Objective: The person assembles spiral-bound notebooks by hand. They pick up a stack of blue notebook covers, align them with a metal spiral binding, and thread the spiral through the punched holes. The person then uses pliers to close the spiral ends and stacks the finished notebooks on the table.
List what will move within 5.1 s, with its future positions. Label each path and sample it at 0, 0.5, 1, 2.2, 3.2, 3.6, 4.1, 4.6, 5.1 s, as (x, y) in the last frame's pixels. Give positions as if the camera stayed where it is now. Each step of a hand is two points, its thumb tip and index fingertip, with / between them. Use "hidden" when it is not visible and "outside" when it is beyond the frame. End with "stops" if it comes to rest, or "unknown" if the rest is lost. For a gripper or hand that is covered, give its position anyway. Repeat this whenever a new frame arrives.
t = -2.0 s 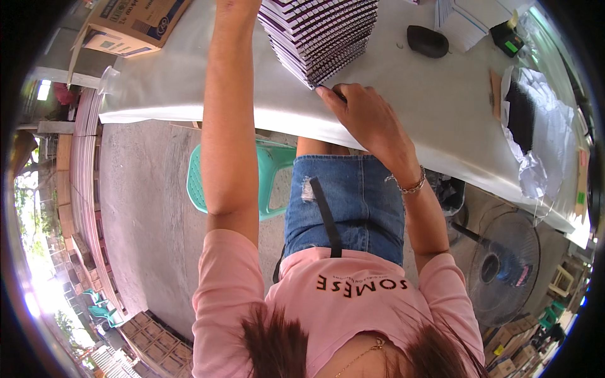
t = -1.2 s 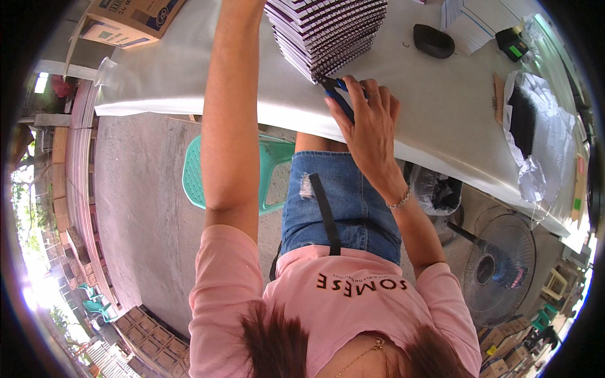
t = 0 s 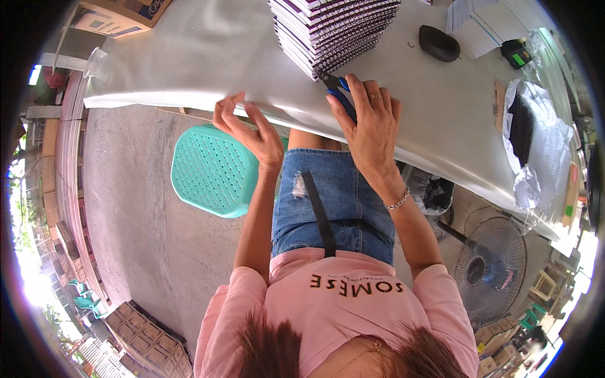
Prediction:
stack of purple spiral notebooks: (331, 25) (331, 25) (331, 25) (331, 25) (331, 25) (331, 25) (331, 25) outside outside
blue-handled pliers: (338, 90) (345, 86) (341, 90) (341, 90) (341, 90) (333, 87) (411, 89) (423, 95) (423, 95)
left hand: (253, 103)/(240, 94) (301, 141)/(289, 130) (302, 141)/(294, 129) (307, 141)/(300, 130) (309, 142)/(304, 135) (310, 142)/(306, 135) (290, 113)/(243, 94) (326, 90)/(267, 25) (312, 58)/(234, 26)
right hand: (329, 101)/(349, 80) (335, 93)/(354, 84) (334, 101)/(352, 78) (334, 99)/(352, 87) (337, 97)/(355, 86) (330, 98)/(350, 92) (404, 81)/(420, 70) (347, 73)/(369, 48) (309, 41)/(323, 20)

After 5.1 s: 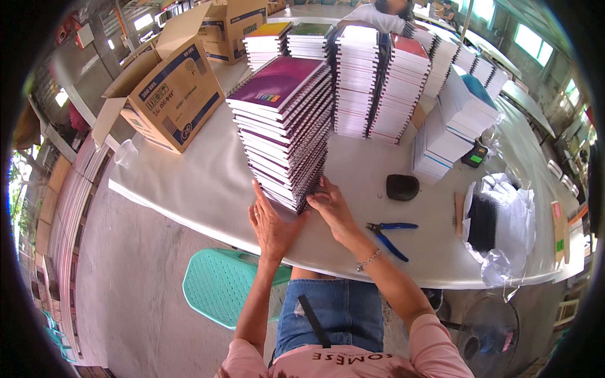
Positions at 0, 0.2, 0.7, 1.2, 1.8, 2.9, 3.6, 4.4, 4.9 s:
stack of purple spiral notebooks: (284, 132) (263, 122) (228, 106) (223, 90) (237, 76) stops
blue-handled pliers: (388, 234) (388, 234) (388, 234) (388, 234) (388, 234) (388, 234) (425, 226) (434, 229) (434, 229)
left hand: (309, 212)/(253, 181) (292, 196)/(238, 173) (260, 162)/(213, 151) (253, 138)/(211, 132) (263, 120)/(222, 111) (250, 131)/(221, 119) (420, 316)/(435, 317) outside outside
right hand: (307, 197)/(318, 176) (288, 184)/(298, 162) (266, 174)/(265, 161) (268, 177)/(261, 176) (268, 181)/(259, 179) (345, 233)/(346, 214) (417, 233)/(422, 216) (485, 89)/(479, 102) (480, 96)/(484, 104)

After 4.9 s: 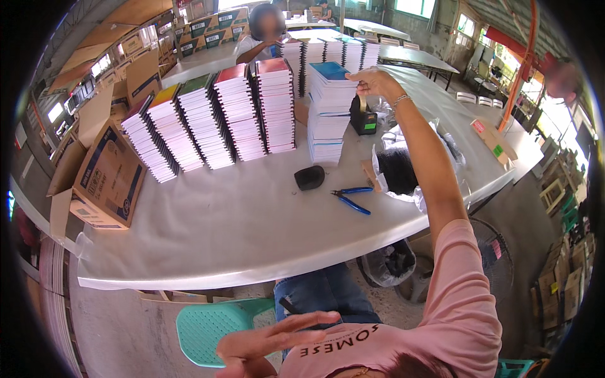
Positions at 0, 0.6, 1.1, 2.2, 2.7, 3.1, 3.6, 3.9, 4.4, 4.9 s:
black rounded pad: (309, 178) (309, 178) (309, 178) (309, 178) (309, 178) (309, 178) (309, 178) (309, 178) (310, 176) (308, 217)
blue-covered notebook: (331, 72) (337, 55) (304, 214) (281, 225) (281, 224) (281, 224) (279, 223) (282, 221) (281, 225) (282, 231)
black spiral coil: hidden hidden hidden (401, 138) (326, 211) (322, 216) (317, 215) (310, 212) (329, 216) (332, 235)
left hand: outside/(323, 331) (312, 275)/(318, 230) (287, 217)/(294, 207) (312, 228)/(292, 222) (309, 225)/(294, 220) (309, 226)/(297, 219) (306, 223)/(293, 216) (295, 218)/(276, 205) (299, 228)/(273, 217) (302, 235)/(270, 217)
right hand: (342, 75)/(350, 80) (356, 65)/(358, 60) (342, 192)/(337, 184) (422, 146)/(415, 144) (317, 218)/(319, 209) (314, 222)/(316, 215) (312, 217)/(314, 213) (312, 211)/(311, 209) (307, 185)/(313, 170) (335, 220)/(324, 222)

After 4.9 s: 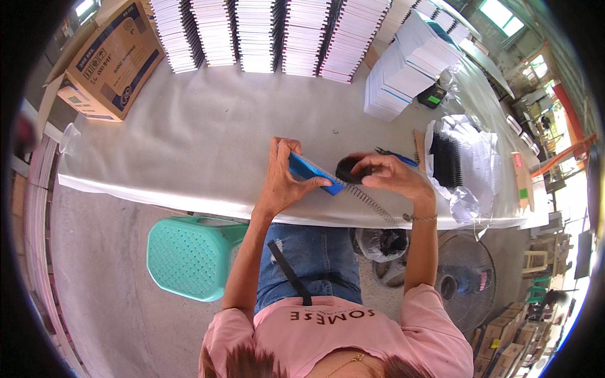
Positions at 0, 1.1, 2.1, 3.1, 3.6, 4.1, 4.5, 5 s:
blue-handled pliers: (397, 157) (397, 157) (397, 157) (395, 161) (397, 182) (323, 205) (333, 213) (392, 175)
black rounded pad: (353, 169) (355, 164) (338, 169) (353, 141) stops
blue-covered notebook: (315, 174) (313, 175) (322, 184) (335, 180) (340, 180) (340, 178) (337, 176) (277, 128)
black spiral coil: (365, 198) (347, 193) (338, 191) (345, 171) (350, 171) (347, 168) (343, 164) (268, 110)
left hand: (330, 184)/(301, 149) (324, 186)/(299, 136) (327, 196)/(311, 151) (315, 169)/(312, 161) (319, 179)/(314, 169) (302, 185)/(312, 170) (304, 185)/(312, 170) (252, 135)/(252, 138)
right hand: (380, 187)/(362, 180) (363, 186)/(364, 179) (351, 194)/(351, 186) (393, 173)/(409, 158) (381, 185)/(400, 161) (318, 222)/(332, 189) (323, 224)/(324, 201) (385, 169)/(389, 158)

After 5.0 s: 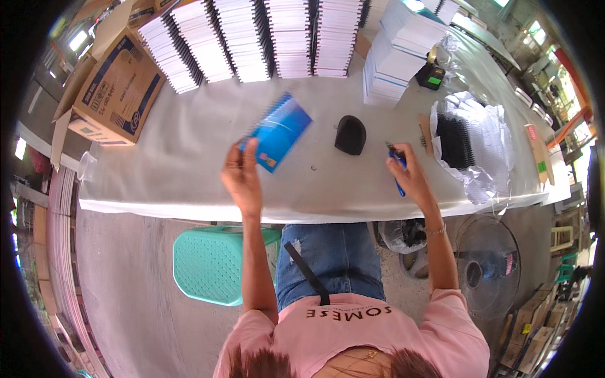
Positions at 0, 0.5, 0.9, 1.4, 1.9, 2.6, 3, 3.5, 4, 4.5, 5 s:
blue-handled pliers: (397, 163) (414, 153) stops
black rounded pad: (351, 135) (351, 135) (351, 135) (351, 135) (351, 135) (351, 135) (351, 135) (351, 135) (351, 135) (348, 134) (359, 158)
blue-covered notebook: (277, 132) (236, 141) stops
blue-covered notebook: (425, 11) (425, 11) (443, 5) (307, 161) (295, 172) (296, 174) (298, 173) (299, 171) (297, 171) (305, 176) (312, 179)
black spiral coil: (264, 117) (222, 138) stops
black spiral coil: hidden hidden hidden hidden (462, 140) (383, 183) (356, 165) (354, 169) (359, 166) (365, 178) (375, 190)
left hand: (254, 142)/(255, 145) (217, 148)/(205, 148) (243, 136)/(216, 115) (294, 160)/(300, 153) (314, 176)/(308, 163) (334, 175)/(313, 166) (334, 173)/(316, 166) (335, 173)/(318, 161) (334, 174)/(317, 158) (326, 176)/(292, 154) (331, 188)/(294, 161)
right hand: (390, 158)/(393, 147) (437, 19)/(439, 30) (454, 19)/(459, 17) (449, 121)/(450, 116) (471, 154)/(475, 155) (370, 164)/(369, 152) (353, 168)/(350, 159) (350, 173)/(349, 166) (341, 166)/(344, 163) (345, 147)/(351, 134) (369, 171)/(356, 159)

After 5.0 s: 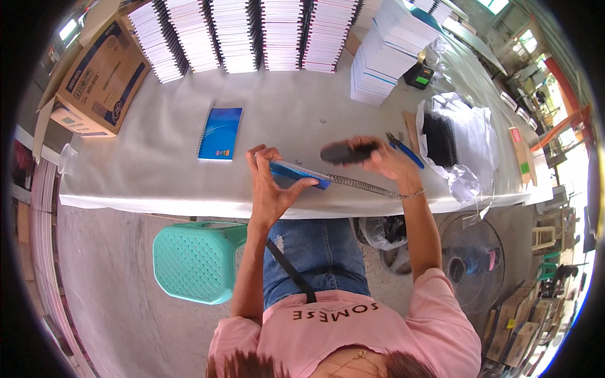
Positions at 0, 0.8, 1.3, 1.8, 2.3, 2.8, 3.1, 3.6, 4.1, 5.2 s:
blue-handled pliers: (402, 148) (402, 148) (402, 148) (402, 148) (402, 148) (402, 148) (399, 150) (393, 162) (305, 193) (400, 150)
black rounded pad: (347, 152) (357, 153) (364, 170) (345, 174) (325, 171) (344, 138) stops
blue-covered notebook: (298, 173) (298, 172) (302, 176) (303, 177) (303, 178) (315, 170) (316, 167) (318, 167) (316, 165) (218, 135)
black spiral coil: (362, 185) (343, 192) (347, 194) (332, 189) (319, 185) (324, 164) (326, 158) (318, 153) (314, 155) (237, 142)
left hand: (317, 182)/(279, 154) (316, 185)/(276, 144) (320, 191)/(280, 141) (319, 191)/(281, 141) (318, 190)/(286, 143) (306, 168)/(287, 151) (299, 163)/(294, 153) (297, 163)/(296, 155) (289, 171)/(292, 158) (223, 102)/(234, 88)
right hand: (356, 166)/(343, 154) (350, 175)/(357, 159) (358, 175)/(354, 174) (344, 174)/(344, 172) (337, 189)/(338, 181) (386, 155)/(407, 139) (395, 162)/(410, 146) (374, 170)/(395, 146) (303, 208)/(313, 176) (393, 154)/(401, 141)

